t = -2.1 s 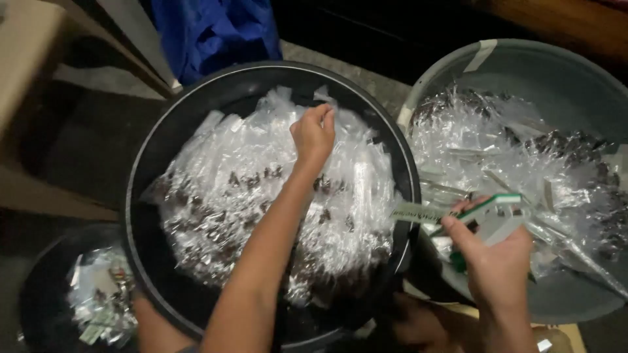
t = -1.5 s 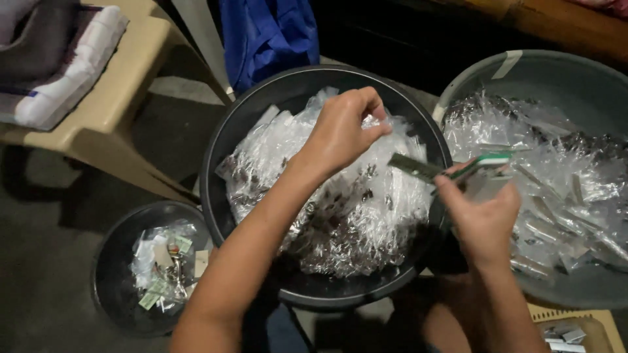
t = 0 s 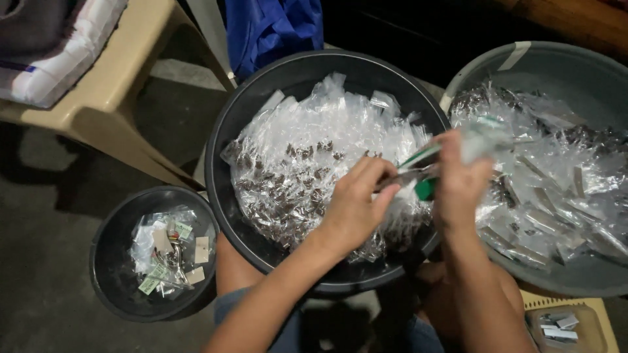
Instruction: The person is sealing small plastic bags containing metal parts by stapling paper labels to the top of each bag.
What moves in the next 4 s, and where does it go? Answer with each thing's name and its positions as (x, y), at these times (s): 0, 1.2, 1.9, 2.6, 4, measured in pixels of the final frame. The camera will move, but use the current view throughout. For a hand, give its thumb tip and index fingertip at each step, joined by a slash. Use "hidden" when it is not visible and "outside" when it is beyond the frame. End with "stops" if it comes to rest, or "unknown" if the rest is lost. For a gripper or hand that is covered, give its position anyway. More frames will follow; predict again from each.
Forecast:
green and white stapler: (453, 152) (457, 162) (439, 164) (448, 140) (404, 138)
green paper label with clear bags of parts: (402, 191) (403, 179) (392, 180) (378, 163) (378, 201)
small clear bag of metal parts: hidden hidden (282, 101) (351, 188) (377, 214)
left hand: (397, 188)/(397, 176) (291, 101)/(288, 101) (286, 118)/(269, 120) (378, 214)/(353, 176) (378, 191)/(371, 181)
right hand: (446, 134)/(444, 145) (425, 170)/(436, 164) (410, 168)/(426, 166) (402, 148)/(421, 137) (388, 122)/(394, 147)

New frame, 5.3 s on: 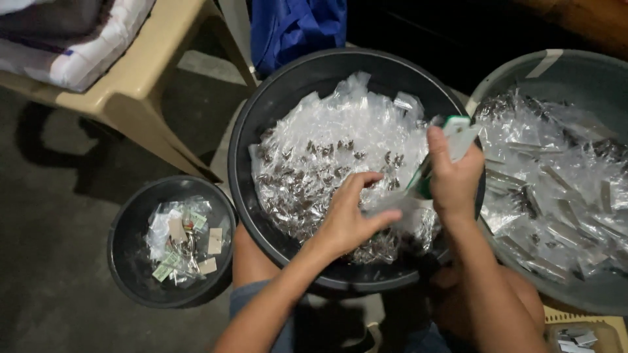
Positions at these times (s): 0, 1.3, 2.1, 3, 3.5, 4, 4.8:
green and white stapler: (446, 147) (432, 162) (447, 197) (385, 310) (387, 315) (386, 311) (377, 297)
green paper label with clear bags of parts: (397, 208) (406, 217) (404, 186) (396, 179) stops
left hand: (402, 220)/(381, 177) (409, 207)/(404, 204) (419, 201)/(422, 189) (393, 242)/(394, 256) (376, 248)/(383, 245) (385, 280)/(389, 264) (352, 274)/(352, 251)
right hand: (426, 132)/(434, 155) (419, 147)/(423, 160) (455, 168)/(429, 181) (384, 332)/(367, 325) (381, 332)/(371, 322) (383, 318)/(376, 318) (375, 284)/(367, 292)

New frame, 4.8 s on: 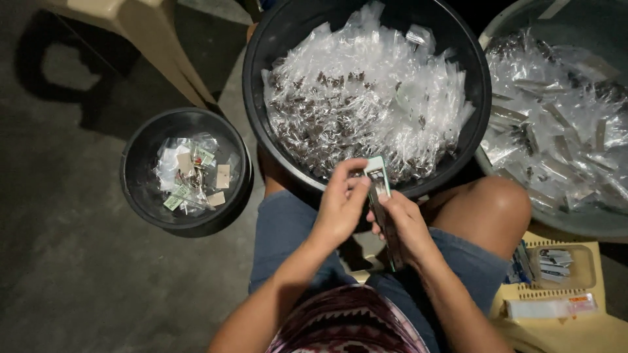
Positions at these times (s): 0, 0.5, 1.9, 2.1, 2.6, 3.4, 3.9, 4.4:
green and white stapler: (383, 204) (389, 170) (357, 218) (326, 213) (332, 232) (341, 232) (341, 232) (364, 231)
strip of staples: hidden hidden hidden hidden hidden hidden (565, 272) (569, 260)
left hand: (361, 180)/(362, 161) (349, 163)/(363, 166) (350, 197)/(366, 204) (322, 179)/(336, 189) (335, 201)/(340, 213) (348, 203)/(350, 214) (345, 204)/(349, 211) (373, 208)/(374, 224)
right hand: (380, 194)/(372, 205) (388, 181)/(395, 156) (351, 240)/(354, 207) (480, 235)/(472, 219) (547, 280)/(548, 265) (537, 269)/(541, 268) (566, 269)/(571, 269) (571, 267)/(585, 263)

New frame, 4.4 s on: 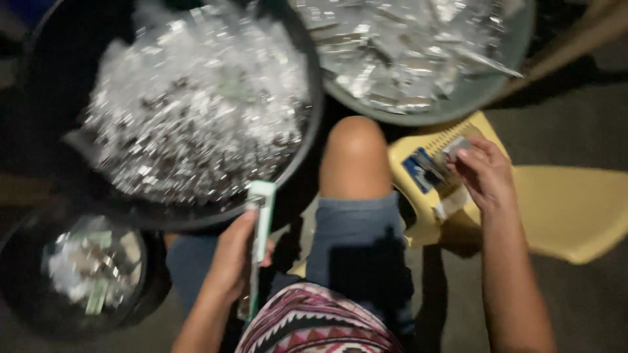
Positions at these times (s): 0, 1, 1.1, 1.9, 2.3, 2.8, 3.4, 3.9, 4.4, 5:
green and white stapler: (257, 240) (284, 261) (286, 260) (292, 262) (288, 246) (283, 250) (288, 261) (289, 261) (277, 213) (325, 59)
strip of staples: (456, 148) (293, 234) (294, 234) (294, 238) (300, 196) (294, 208) (283, 239) (277, 244) hidden hidden
left hand: (253, 214)/(265, 226) (292, 254)/(295, 216) (293, 251)/(297, 215) (299, 255)/(302, 224) (293, 233)/(293, 236) (289, 247)/(284, 224) (292, 258)/(294, 225) (293, 256)/(293, 224) (263, 218)/(253, 189) (232, 71)/(208, 68)
right hand: (460, 154)/(470, 144) (300, 234)/(292, 221) (301, 233)/(293, 220) (299, 236)/(292, 223) (314, 197)/(308, 184) (307, 208)/(298, 196) (288, 236)/(281, 227) (284, 244)/(267, 227) (294, 215)/(281, 221) (343, 16)/(321, 33)

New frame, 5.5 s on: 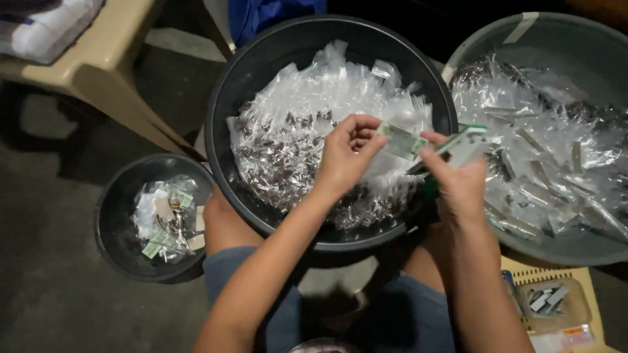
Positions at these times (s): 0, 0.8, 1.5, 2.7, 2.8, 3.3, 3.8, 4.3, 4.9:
green and white stapler: (453, 155) (449, 160) (403, 144) (506, 160) (499, 161) (424, 153) (446, 148) (435, 146) (418, 117)
green paper label with clear bags of parts: (397, 152) (386, 179) (379, 193) (439, 148) (437, 150) (372, 162) (386, 172) (379, 179) (377, 175)
small clear bag of metal parts: hidden hidden hidden hidden (342, 109) (349, 137) (383, 145) (376, 184) hidden
left hand: (384, 138)/(378, 123) (373, 164)/(378, 152) (375, 187)/(370, 180) (340, 114)/(339, 132) (346, 111)/(339, 117) (367, 114)/(354, 113) (386, 151)/(390, 110) (376, 161)/(387, 151) (381, 168)/(375, 147)
right hand: (415, 149)/(430, 137) (403, 167)/(428, 161) (394, 125)/(397, 143) (473, 157)/(497, 153) (466, 157)/(485, 156) (383, 167)/(403, 151) (395, 151)/(411, 142) (387, 159)/(409, 144) (401, 92)/(401, 117)

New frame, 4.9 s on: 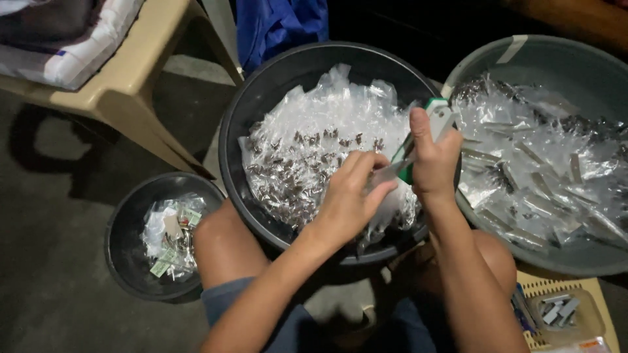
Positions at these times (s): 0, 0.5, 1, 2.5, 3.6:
green and white stapler: (427, 135) (420, 140) (417, 147) (425, 185) hidden
green paper label with clear bags of parts: (391, 191) (387, 191) (384, 196) (381, 201) (587, 74)
left hand: (395, 184)/(388, 164) (383, 186)/(374, 176) (381, 191)/(370, 179) (376, 198)/(372, 135) (359, 235)/(364, 220)
right hand: (410, 113)/(411, 136) (419, 114)/(409, 138) (402, 128)/(401, 148) (398, 193)/(410, 183) outside

